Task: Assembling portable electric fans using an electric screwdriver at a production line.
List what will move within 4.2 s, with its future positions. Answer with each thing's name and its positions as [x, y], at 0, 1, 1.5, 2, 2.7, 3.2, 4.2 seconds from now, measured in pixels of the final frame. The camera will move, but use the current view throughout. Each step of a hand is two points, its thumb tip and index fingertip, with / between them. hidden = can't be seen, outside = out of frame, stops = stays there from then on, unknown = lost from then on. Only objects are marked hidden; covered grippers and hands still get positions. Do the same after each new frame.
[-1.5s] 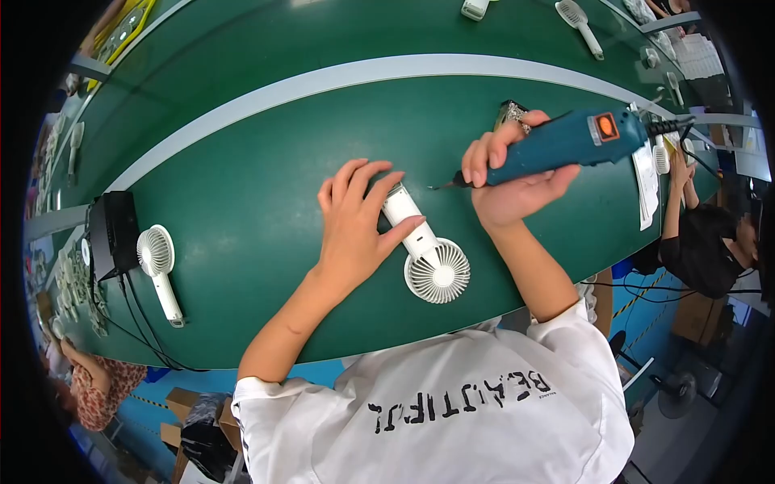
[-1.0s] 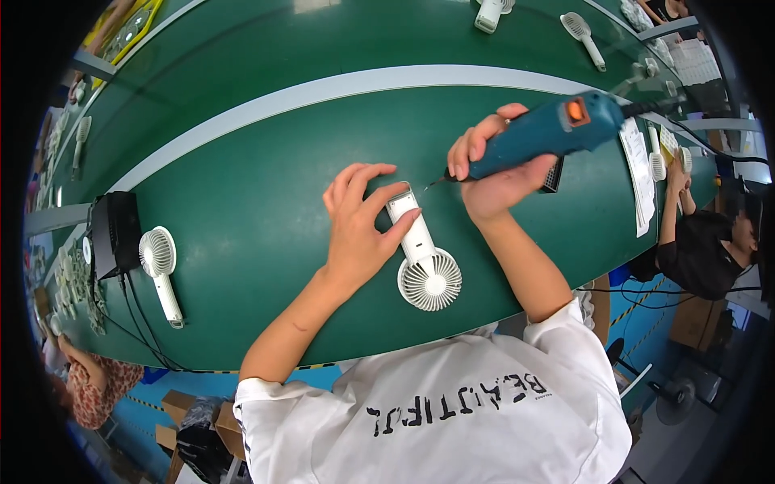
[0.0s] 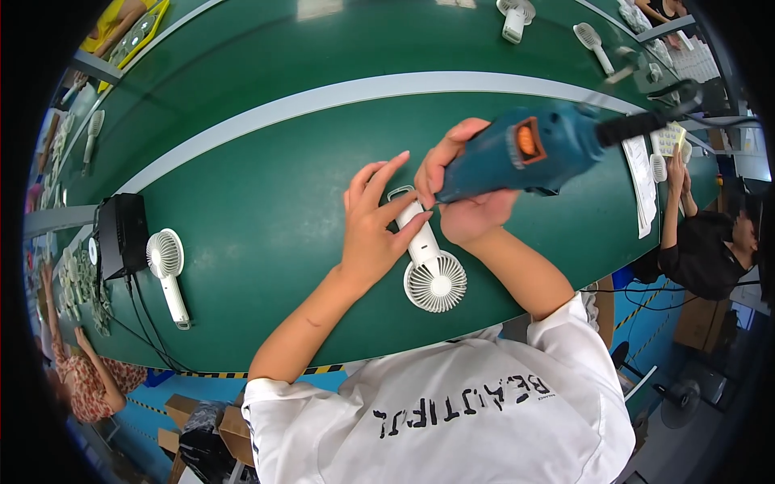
teal electric screwdriver: [518, 155] [601, 187] [577, 175] [489, 157] [608, 171] [587, 192] [596, 180]
white handheld fan: [425, 253] [433, 258] [433, 258] [431, 258] [458, 244] [320, 31] [320, 31]
white handheld fan: [168, 275] [168, 275] [168, 275] [168, 275] [168, 275] [168, 275] [438, 238]
left hand: [422, 219]/[418, 200] [441, 222]/[438, 203] [456, 256]/[454, 248] [418, 227]/[410, 207] [403, 243]/[411, 226] [274, 92]/[244, 72] [422, 238]/[446, 232]
right hand: [529, 206]/[456, 129] [618, 212]/[573, 151] [613, 198]/[526, 154] [495, 211]/[427, 138] [628, 177]/[585, 130] [606, 193]/[576, 161] [609, 199]/[576, 153]

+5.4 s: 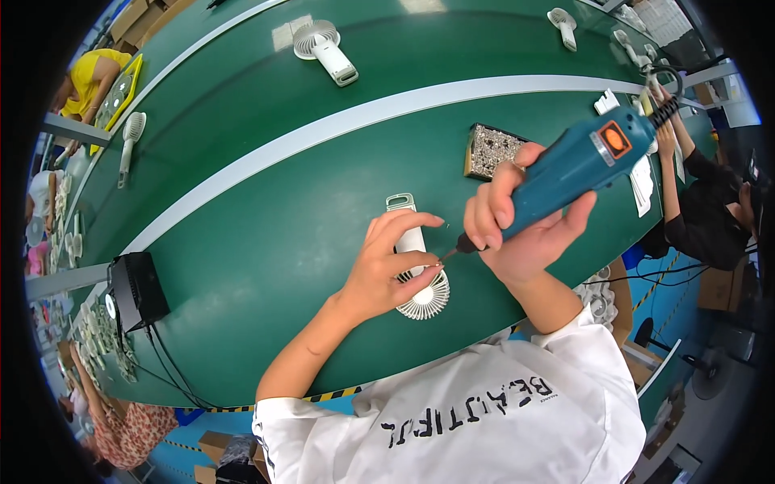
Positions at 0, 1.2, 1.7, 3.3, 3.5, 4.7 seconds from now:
teal electric screwdriver: [563, 175] [485, 159] [581, 179] [557, 181] [552, 180] [555, 192]
white handheld fan: [414, 263] [407, 266] [411, 261] [174, 349] stops
white handheld fan: [131, 144] [131, 144] [131, 144] [131, 144] [158, 96] [393, 292]
left hand: [434, 271]/[432, 262] [410, 228]/[405, 210] [376, 257]/[418, 220] [192, 128]/[152, 138] [188, 108]/[168, 113] [417, 271]/[414, 253]
right hand: [602, 197]/[522, 148] [482, 212]/[426, 142] [619, 203]/[561, 137] [575, 181]/[542, 155] [570, 184]/[538, 157] [595, 212]/[529, 155]

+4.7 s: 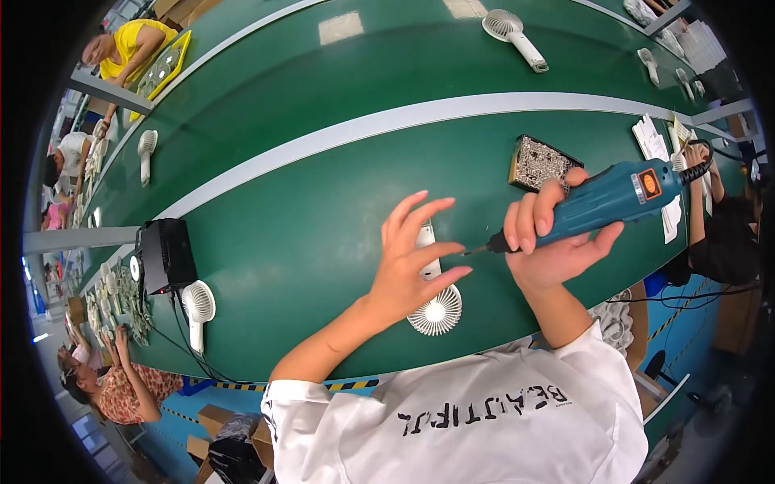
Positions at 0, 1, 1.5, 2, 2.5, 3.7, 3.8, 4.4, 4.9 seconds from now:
teal electric screwdriver: [593, 204] [487, 203] [583, 193] [603, 206] [589, 210] [599, 166] [612, 178] [609, 190] [592, 195]
white handheld fan: [431, 284] [432, 283] [455, 280] [455, 280] [455, 280] [449, 283] [446, 298] [401, 53] [401, 53]
white handheld fan: [147, 154] [147, 154] [147, 154] [147, 154] [147, 154] [147, 154] [147, 154] [147, 154] [330, 150]
left hand: [456, 267]/[457, 249] [441, 242]/[428, 223] [460, 241]/[451, 225] [477, 262]/[476, 251] [467, 268]/[464, 261] [463, 254]/[437, 207] [466, 253]/[452, 204] [259, 72]/[243, 62] [303, 182]/[300, 152]
right hand: [627, 228]/[574, 168] [487, 245]/[432, 184] [609, 218]/[558, 162] [636, 234]/[576, 179] [620, 231]/[553, 180] [638, 193]/[573, 132] [641, 192]/[591, 144] [623, 199]/[593, 167] [613, 211]/[576, 178]

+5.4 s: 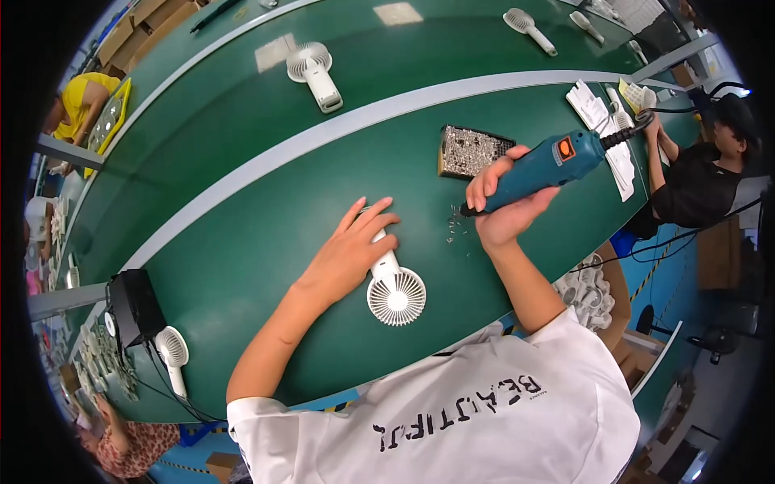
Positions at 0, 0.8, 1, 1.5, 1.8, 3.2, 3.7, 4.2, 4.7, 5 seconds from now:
teal electric screwdriver: [539, 172] [542, 177] [532, 172] [512, 173] [477, 161] [563, 192] [544, 190] [536, 182] [534, 176] [511, 179]
white handheld fan: [390, 273] [403, 269] stops
left hand: [377, 251]/[389, 245] [434, 271]/[429, 261] [429, 273]/[426, 265] [421, 270]/[421, 259] [406, 237]/[397, 215] [440, 268]/[436, 262] [433, 274]/[430, 266] [428, 271]/[424, 262] [426, 270]/[419, 261] [410, 248]/[401, 231]
right hand: [565, 190]/[509, 149] [584, 187]/[504, 153] [575, 182]/[478, 158] [554, 203]/[436, 183] [500, 200]/[418, 148] [606, 213]/[531, 165] [590, 208]/[505, 166] [580, 193]/[492, 157] [579, 189]/[493, 152] [542, 206]/[439, 155]

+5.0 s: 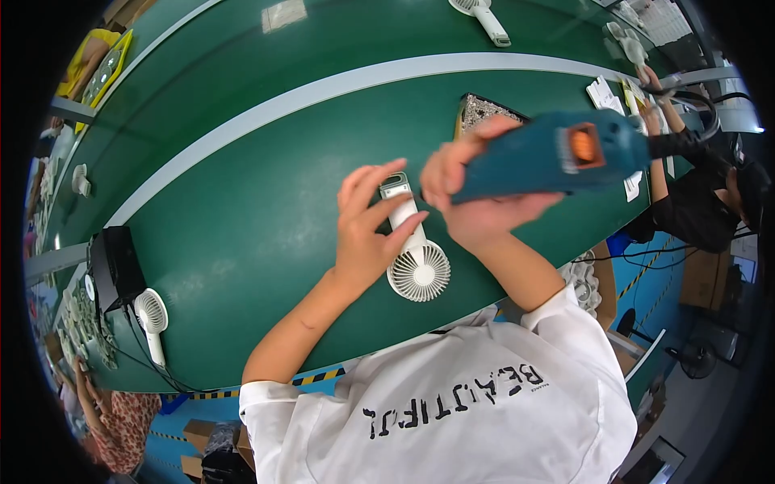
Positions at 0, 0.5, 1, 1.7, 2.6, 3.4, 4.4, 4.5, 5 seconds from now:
teal electric screwdriver: [545, 157] [443, 117] [578, 141] [560, 158] [529, 154] [553, 199] [536, 169] [537, 171] [543, 175]
white handheld fan: [412, 243] [410, 249] [417, 246] outside stops
white handheld fan: [81, 180] [81, 180] [81, 180] [81, 180] [81, 180] [104, 142] [379, 285] [389, 287] [391, 299]
left hand: [415, 218]/[408, 200] [403, 212]/[391, 192] [429, 213]/[397, 163] [357, 150]/[341, 116] [394, 171]/[368, 139] [128, 133]/[123, 149] [311, 223]/[312, 198] [327, 220]/[329, 200] [355, 230]/[350, 199]
right hand: [572, 191]/[469, 120] [461, 165]/[385, 120] [602, 157]/[554, 108] [579, 164]/[547, 137] [549, 145]/[532, 137] [571, 190]/[552, 178] [554, 156]/[530, 152] [555, 156]/[531, 153] [560, 161]/[535, 157]

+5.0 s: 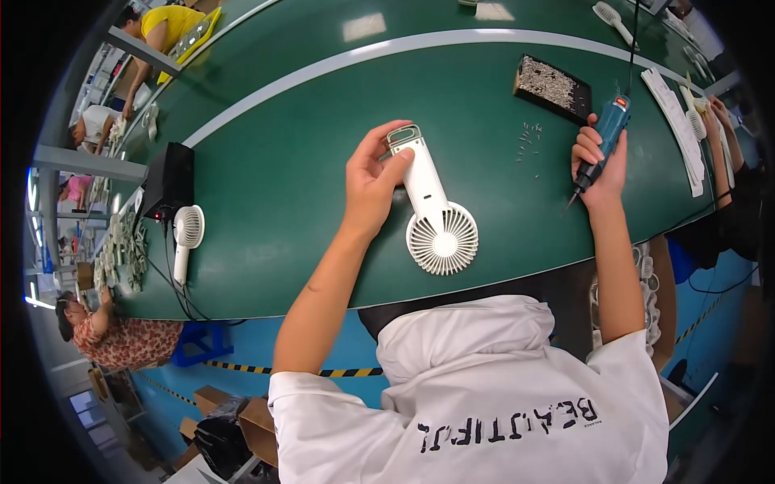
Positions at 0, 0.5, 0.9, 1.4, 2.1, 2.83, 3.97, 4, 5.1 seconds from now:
teal electric screwdriver: [603, 140] [603, 144] [619, 133] [612, 95] [577, 43] [607, 74] [609, 75] [611, 84] [637, 125]
white handheld fan: [432, 207] [432, 203] [442, 201] [469, 172] [467, 179] [470, 188] [467, 185] [468, 185] [477, 188]
left hand: [408, 151]/[407, 125] [418, 155]/[416, 127] [433, 147]/[425, 129] [455, 146]/[449, 118] [484, 165]/[478, 147] [470, 152]/[461, 135] [485, 189]/[480, 152] [484, 185]/[477, 148] [487, 177]/[483, 162]
right hand: [618, 127]/[592, 117] [619, 127]/[593, 117] [644, 127]/[605, 105] [653, 114]/[592, 68] [649, 78]/outside [657, 90]/[580, 39] [658, 94]/[571, 47] [658, 104]/[577, 61] [671, 147]/[610, 97]

